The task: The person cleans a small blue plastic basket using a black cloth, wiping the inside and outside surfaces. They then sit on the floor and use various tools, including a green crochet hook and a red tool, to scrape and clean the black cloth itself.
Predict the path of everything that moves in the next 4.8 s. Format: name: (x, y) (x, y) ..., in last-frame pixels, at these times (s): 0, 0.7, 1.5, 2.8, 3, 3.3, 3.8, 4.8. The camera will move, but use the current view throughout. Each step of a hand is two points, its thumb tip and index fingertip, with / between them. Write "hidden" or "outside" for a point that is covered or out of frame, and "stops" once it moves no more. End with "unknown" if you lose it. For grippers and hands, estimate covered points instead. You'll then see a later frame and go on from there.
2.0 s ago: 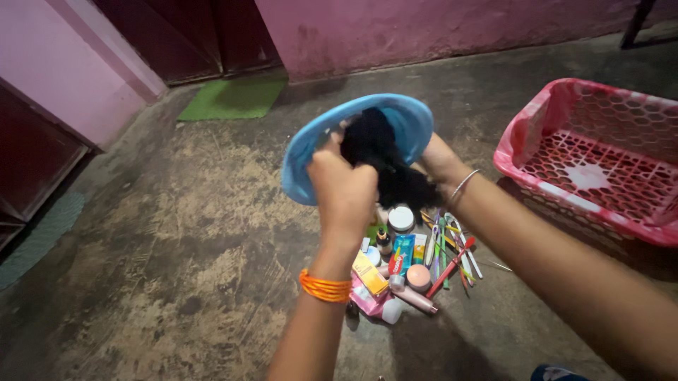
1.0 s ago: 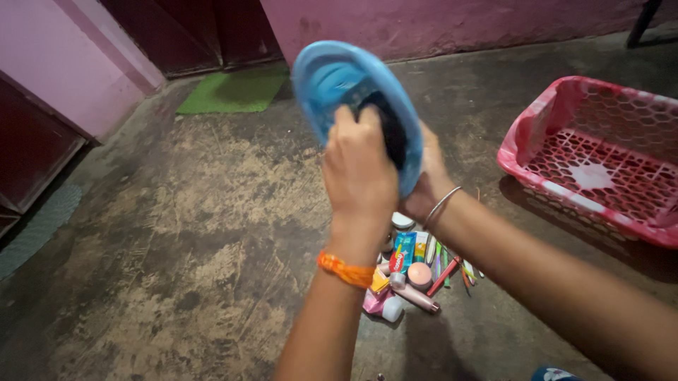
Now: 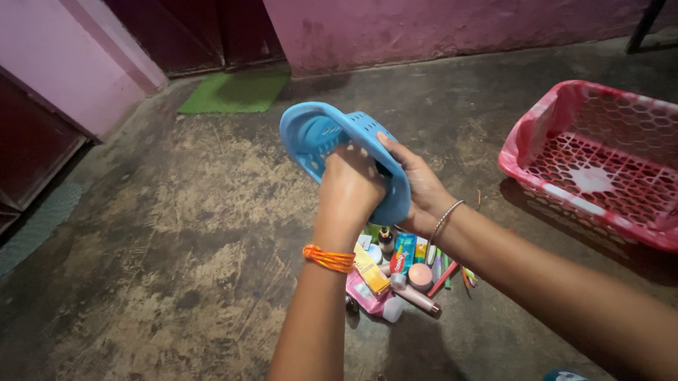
small blue plastic basket: (345, 151) (393, 125) (374, 87) (428, 165) (421, 162) (442, 162) (445, 168) (434, 181)
black cloth: (381, 169) (323, 102) (270, 149) (383, 193) (367, 182) (390, 168) (388, 142) (388, 141)
left hand: (378, 166)/(374, 163) (315, 113)/(303, 67) (271, 153)/(235, 121) (380, 166)/(372, 144) (364, 166)/(363, 142) (383, 162)/(389, 131) (386, 160)/(397, 121) (376, 163)/(384, 134)
right hand: (381, 138)/(358, 151) (392, 158)/(411, 88) (364, 117)/(354, 53) (414, 184)/(389, 146) (420, 178)/(389, 144) (427, 163)/(406, 128) (428, 164)/(412, 130) (430, 182)/(397, 136)

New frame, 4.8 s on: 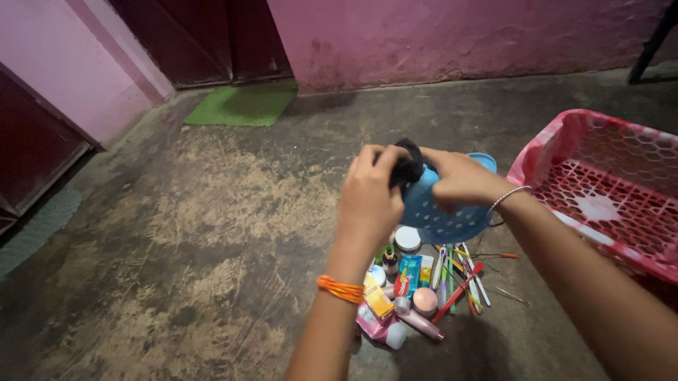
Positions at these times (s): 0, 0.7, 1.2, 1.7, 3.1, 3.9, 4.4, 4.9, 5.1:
small blue plastic basket: (447, 203) (394, 180) (374, 194) (420, 171) (445, 149) (449, 153) (460, 139) (382, 131) (408, 126)
black cloth: (406, 164) (347, 142) (341, 149) (359, 169) (426, 172) (377, 173) (380, 179) (359, 172) (405, 177)
left hand: (393, 185)/(402, 157) (352, 141)/(344, 132) (345, 150)/(340, 137) (343, 143)/(336, 115) (424, 200)/(434, 170) (371, 181)/(370, 164) (399, 207)/(382, 167) (356, 174)/(355, 160) (389, 174)/(396, 167)
right hand: (443, 204)/(411, 158) (413, 176)/(409, 141) (373, 224)/(397, 140) (434, 136)/(406, 150) (465, 115)/(425, 120) (481, 112)/(433, 93) (511, 94)/(474, 104) (427, 130)/(438, 113) (409, 136)/(438, 105)

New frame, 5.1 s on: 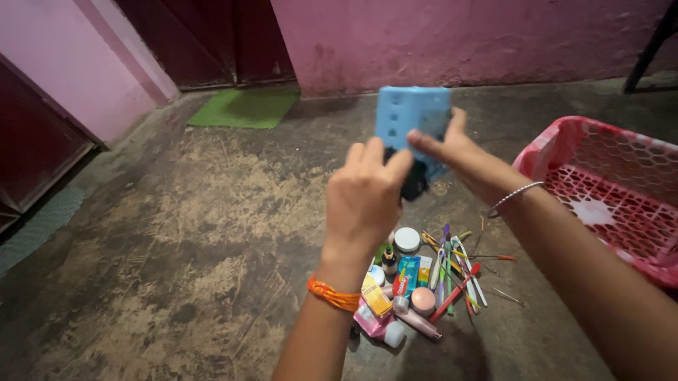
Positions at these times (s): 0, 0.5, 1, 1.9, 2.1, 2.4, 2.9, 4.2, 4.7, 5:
small blue plastic basket: (414, 127) (442, 138) (451, 163) (479, 147) (500, 113) (462, 125) (383, 140) (355, 127) (396, 123) (422, 110)
black cloth: (411, 178) (437, 195) (394, 213) (407, 175) (376, 181) (423, 201) (339, 173) (347, 186) (372, 186) (397, 143)
left hand: (395, 174)/(402, 167) (456, 218)/(440, 187) (399, 191)/(387, 180) (412, 182)/(412, 165) (374, 172)/(370, 162) (380, 165)/(390, 156) (316, 151)/(307, 146) (336, 154)/(303, 147) (344, 148)/(351, 125) (408, 168)/(396, 134)
right hand: (414, 137)/(443, 107) (446, 112)/(457, 81) (479, 96)/(424, 135) (531, 85)/(490, 103) (562, 80)/(461, 76) (469, 110)/(441, 100) (425, 130)/(416, 133) (398, 151)/(377, 150) (423, 142)/(392, 119) (452, 101)/(407, 116)

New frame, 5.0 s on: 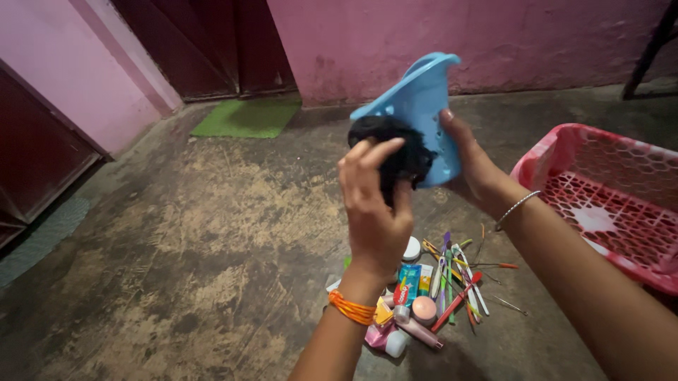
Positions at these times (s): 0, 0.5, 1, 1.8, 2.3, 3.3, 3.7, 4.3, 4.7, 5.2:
small blue plastic basket: (418, 119) (410, 136) (393, 129) (443, 100) (433, 110) (412, 140) (387, 138) (386, 147) (371, 150) (399, 148)
black cloth: (394, 150) (365, 145) (350, 176) (390, 168) (393, 167) (381, 169) (330, 140) (356, 161) (338, 160) (357, 146)
left hand: (404, 174)/(392, 142) (373, 156)/(358, 129) (339, 155)/(330, 141) (393, 192)/(408, 175) (390, 200)/(410, 186) (371, 180)/(387, 148) (335, 162)/(336, 121) (345, 168)/(351, 135) (333, 170)/(339, 141) (346, 165)/(359, 133)
right hand: (447, 110)/(405, 125) (439, 119)/(396, 138) (444, 112)/(393, 123) (485, 92)/(422, 102) (461, 103)/(401, 120) (437, 142)/(420, 131) (415, 138)/(397, 140) (392, 176)/(405, 125) (407, 146)/(398, 126) (408, 155)/(408, 130)

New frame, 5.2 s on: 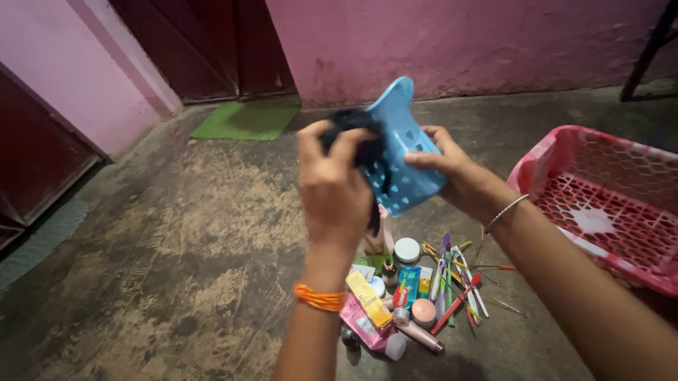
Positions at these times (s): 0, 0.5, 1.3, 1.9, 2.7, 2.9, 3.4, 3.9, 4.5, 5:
small blue plastic basket: (400, 148) (396, 122) (436, 103) (405, 120) (384, 133) (410, 166) (388, 148) (409, 151) (413, 137) (430, 151)
black cloth: (358, 146) (412, 161) (391, 174) (375, 181) (438, 169) (392, 160) (357, 145) (350, 160) (405, 147) (365, 210)
left hand: (347, 165)/(360, 133) (409, 189)/(427, 167) (382, 190)/(396, 170) (374, 185)/(382, 163) (428, 194)/(460, 169) (383, 179)/(409, 152) (360, 168)/(369, 132) (345, 160)/(351, 132) (401, 175)/(423, 158) (363, 193)/(364, 178)
right hand: (410, 155)/(410, 130) (442, 118)/(402, 135) (483, 81)/(428, 95) (451, 107)/(404, 120) (437, 146)/(414, 152) (430, 147)/(404, 159) (424, 126)/(409, 129) (422, 148)/(414, 130) (422, 146)/(394, 148) (442, 162)/(442, 136)

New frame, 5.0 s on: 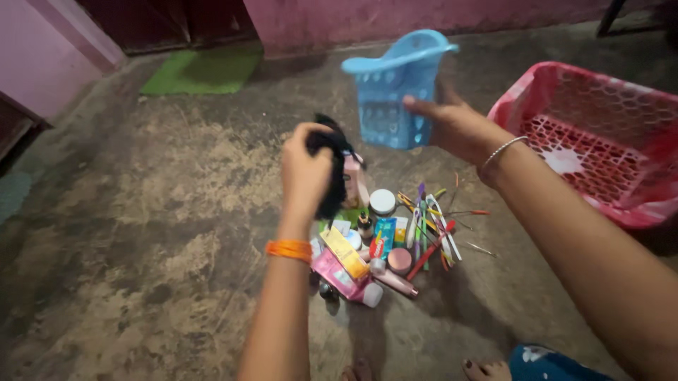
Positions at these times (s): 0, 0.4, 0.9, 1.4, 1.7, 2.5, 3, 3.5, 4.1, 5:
small blue plastic basket: (397, 91) (359, 155) (402, 175) (494, 198) (518, 207) (507, 197) stops
black cloth: (331, 161) (357, 208) (383, 205) (390, 197) (351, 218) (327, 210) (319, 217) (352, 214) (349, 204) (380, 211)
white toothbrush with green bristles: hidden hidden hidden hidden hidden hidden (427, 193) (425, 194) (412, 187) (375, 145)
left hand: (327, 143)/(327, 126) (345, 170)/(343, 171) (385, 179)/(367, 177) (392, 182)/(380, 180) (352, 199)/(351, 201) (303, 185)/(319, 189) (291, 195)/(311, 195) (322, 198)/(341, 195) (319, 177)/(342, 180) (390, 190)/(386, 186)
right hand: (411, 103)/(411, 74) (392, 182)/(370, 148) (432, 137)/(420, 154) (517, 186)/(517, 173) (538, 203)/(539, 187) (472, 173)/(466, 167) (430, 213)/(429, 211) (418, 219)/(419, 213) (409, 185)/(409, 187) (379, 153)/(378, 149)

